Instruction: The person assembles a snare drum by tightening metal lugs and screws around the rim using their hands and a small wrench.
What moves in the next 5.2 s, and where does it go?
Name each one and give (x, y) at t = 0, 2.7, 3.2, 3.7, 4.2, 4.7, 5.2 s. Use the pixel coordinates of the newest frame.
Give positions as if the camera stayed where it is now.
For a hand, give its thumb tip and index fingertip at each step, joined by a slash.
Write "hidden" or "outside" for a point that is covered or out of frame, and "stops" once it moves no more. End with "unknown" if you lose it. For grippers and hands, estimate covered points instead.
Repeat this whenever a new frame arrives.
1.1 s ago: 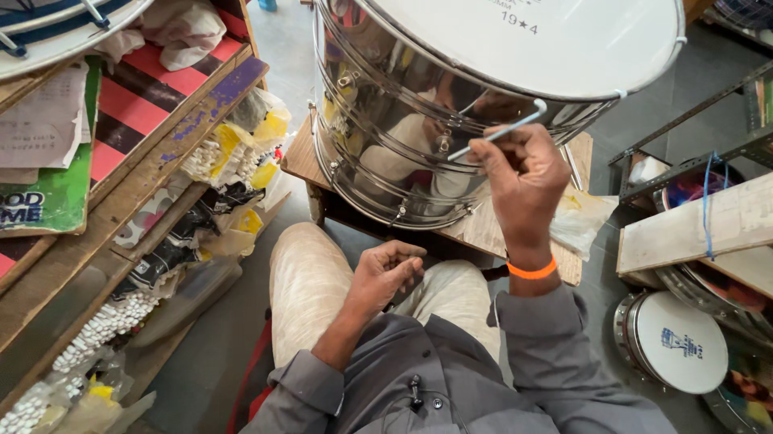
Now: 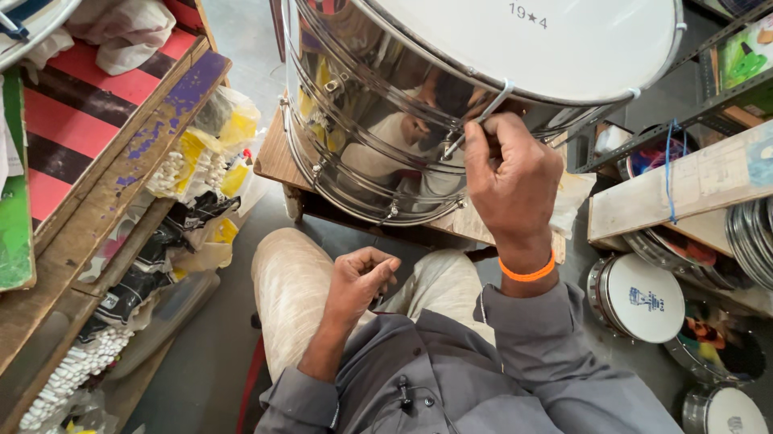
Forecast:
silver hooked tension rod: (482, 117) (418, 139) (422, 129) (424, 124) (428, 126) (424, 128) (432, 128)
left hand: (395, 262)/(395, 267) (413, 170)/(393, 165) (417, 162)/(399, 154) (414, 168)/(401, 154) (424, 161)/(401, 155) (429, 160)/(401, 157) (422, 166)/(408, 157)

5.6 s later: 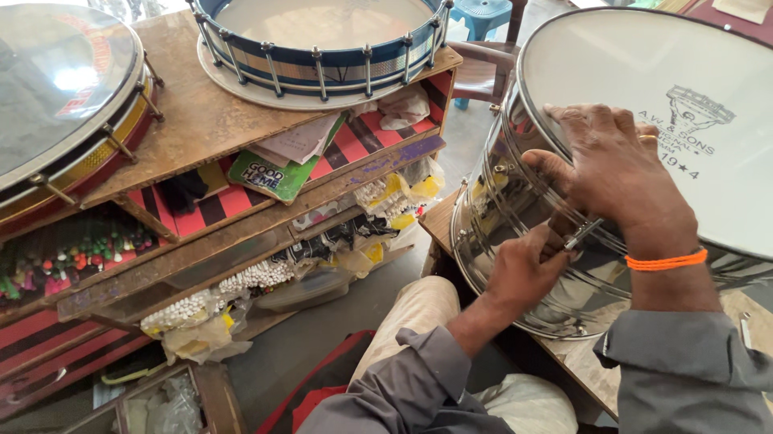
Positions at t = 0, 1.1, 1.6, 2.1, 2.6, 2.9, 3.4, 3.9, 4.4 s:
left hand: (573, 253)/(560, 239) (573, 251)/(552, 238) (557, 252)/(555, 242) (559, 253)/(558, 241) (571, 258)/(553, 241) (560, 281)/(556, 239) (564, 292)/(550, 236) (560, 298)/(550, 246) (561, 304)/(558, 257)

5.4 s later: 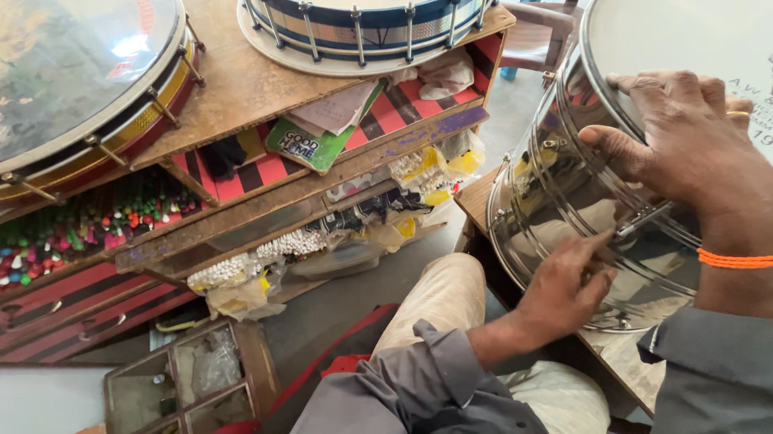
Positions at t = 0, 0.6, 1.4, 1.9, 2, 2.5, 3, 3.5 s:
left hand: (610, 275)/(608, 234) (631, 245)/(605, 234) (625, 248)/(604, 233) (624, 248)/(609, 231) (623, 246)/(610, 232) (634, 253)/(610, 239) stops
right hand: (584, 144)/(626, 84) (583, 143)/(624, 84) (579, 147)/(619, 87) (577, 147)/(618, 88) (576, 148)/(620, 88) (583, 151)/(629, 89) (578, 157)/(624, 94) (572, 160)/(617, 92)

